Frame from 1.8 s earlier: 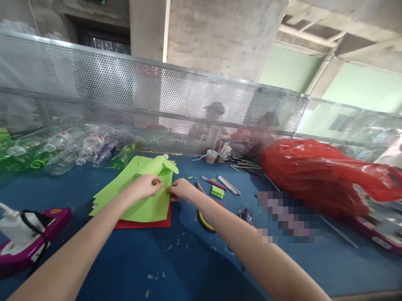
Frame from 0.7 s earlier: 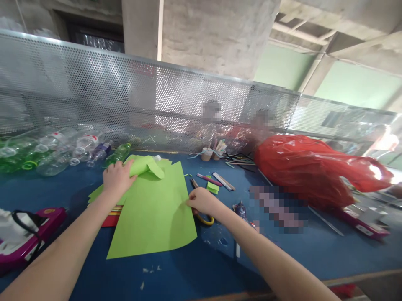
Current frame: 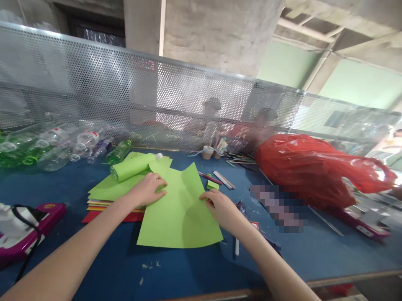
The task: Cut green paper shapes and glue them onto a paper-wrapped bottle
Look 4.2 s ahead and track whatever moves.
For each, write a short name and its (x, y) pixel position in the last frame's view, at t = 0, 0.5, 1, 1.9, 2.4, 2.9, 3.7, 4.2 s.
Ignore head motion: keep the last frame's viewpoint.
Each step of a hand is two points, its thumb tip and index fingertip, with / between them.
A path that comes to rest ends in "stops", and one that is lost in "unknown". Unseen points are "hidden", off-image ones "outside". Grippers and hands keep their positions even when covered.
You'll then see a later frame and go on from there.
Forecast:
large green paper sheet: (178, 209) (174, 209) (184, 195) (183, 200) (179, 198) (176, 195) (164, 183) (157, 179)
small green paper strip: (213, 185) (213, 185) (213, 185) (213, 185) (213, 185) (213, 184) (211, 193) (193, 211)
left hand: (166, 190)/(167, 185) (164, 187)/(168, 186) (163, 176)/(172, 177) (167, 234)/(172, 215) (164, 223)/(170, 226) (162, 214)/(171, 212) (142, 198)/(149, 198) (176, 204)/(177, 192)
right hand: (208, 200)/(199, 198) (204, 197)/(197, 197) (211, 194)/(205, 188) (211, 202)/(201, 195) (213, 196)/(205, 192) (213, 185)/(213, 185) (210, 191)/(213, 183) (193, 213)/(194, 197)

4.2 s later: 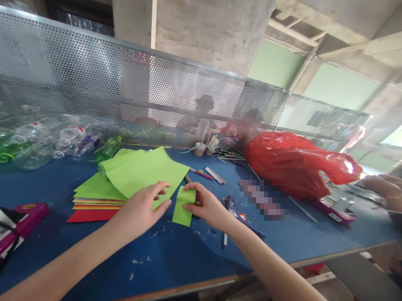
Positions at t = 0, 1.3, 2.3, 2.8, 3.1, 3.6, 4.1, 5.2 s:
large green paper sheet: (148, 175) (151, 178) (157, 188) (160, 214) (160, 210) (160, 207) (160, 207) (158, 203)
small green paper strip: (184, 206) (189, 196) (199, 176) stops
left hand: (167, 199)/(169, 187) (132, 192)/(151, 184) (163, 223)/(166, 221) (121, 266)/(126, 255) (126, 246)/(123, 234) (126, 242)/(120, 226) (126, 241)/(121, 225) (127, 246)/(123, 227)
right hand: (184, 207)/(185, 192) (198, 192)/(188, 190) (179, 225)/(176, 212) (191, 247)/(189, 247) (194, 239)/(198, 225) (196, 237)/(195, 237) stops

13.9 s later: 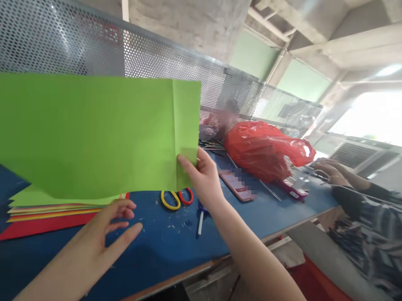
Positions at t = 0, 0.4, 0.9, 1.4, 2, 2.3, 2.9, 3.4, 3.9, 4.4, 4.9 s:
large green paper sheet: (100, 134) (131, 165) (79, 172) (88, 174) (93, 168) (97, 158) (123, 146) (121, 159) (128, 167) (135, 167) (141, 169)
scissors with red and yellow handles: (176, 196) (176, 196) (171, 188) (178, 181) (182, 226) (178, 226) (194, 166) (167, 183) hidden hidden hidden
left hand: (135, 225)/(139, 209) (143, 184)/(142, 172) (135, 185)/(136, 180) (130, 182)/(130, 173) (130, 176)/(129, 163) (134, 168)/(130, 154) (137, 159)/(138, 153) (118, 168)/(122, 165) (124, 173)/(127, 172) (145, 185)/(147, 183) (143, 181)/(144, 183)
right hand: (178, 158)/(176, 152) (159, 167)/(158, 159) (171, 192)/(177, 188) (170, 185)/(173, 188) (198, 223)/(161, 230) (187, 234)/(158, 240) (180, 169)/(186, 172) (167, 185)/(177, 183) (146, 182)/(143, 179) (149, 181)/(149, 185) (149, 182)/(148, 186)

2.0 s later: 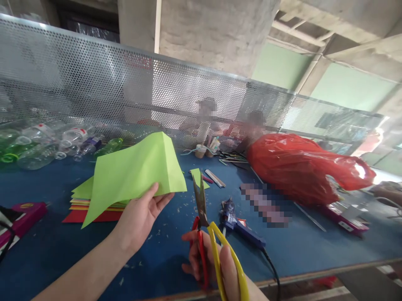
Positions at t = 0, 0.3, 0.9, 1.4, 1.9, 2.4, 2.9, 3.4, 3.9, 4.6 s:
large green paper sheet: (133, 174) (138, 166) (155, 157) (151, 167) (157, 175) (163, 175) (168, 178) (160, 171) (163, 170) (174, 187)
scissors with red and yellow handles: (208, 237) (203, 237) (218, 180) (190, 194) hidden hidden hidden (199, 204) stops
left hand: (160, 183)/(159, 171) (164, 177)/(161, 164) (165, 168)/(166, 163) (148, 175)/(151, 173) (153, 180)/(156, 180) (171, 193)/(174, 191) (169, 190)/(169, 191) (154, 175)/(150, 176) (141, 165)/(139, 168) (156, 180)/(151, 177)
right hand: (223, 237)/(185, 239) (212, 246)/(182, 248) (203, 181)/(208, 185) (188, 195)/(197, 194) (172, 190)/(169, 188) (175, 190)/(174, 193) (174, 191)/(173, 194) (188, 178)/(188, 180) (201, 171)/(201, 173) (209, 162)/(210, 165)

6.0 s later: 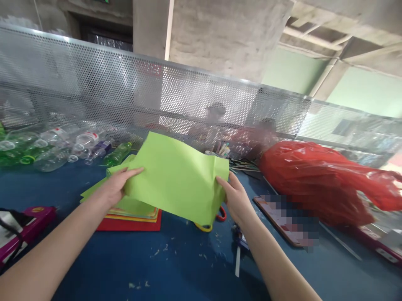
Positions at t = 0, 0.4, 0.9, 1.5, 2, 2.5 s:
large green paper sheet: (177, 177) (178, 173) (167, 172) (168, 181) (159, 173) (139, 162)
scissors with red and yellow handles: (210, 217) (210, 217) (210, 217) (210, 217) (210, 217) (201, 207)
right hand: (215, 176)/(217, 170) (219, 174)/(221, 168) (211, 179)/(210, 174) (210, 176)/(205, 177) (204, 179)/(202, 176) (200, 213)/(207, 209)

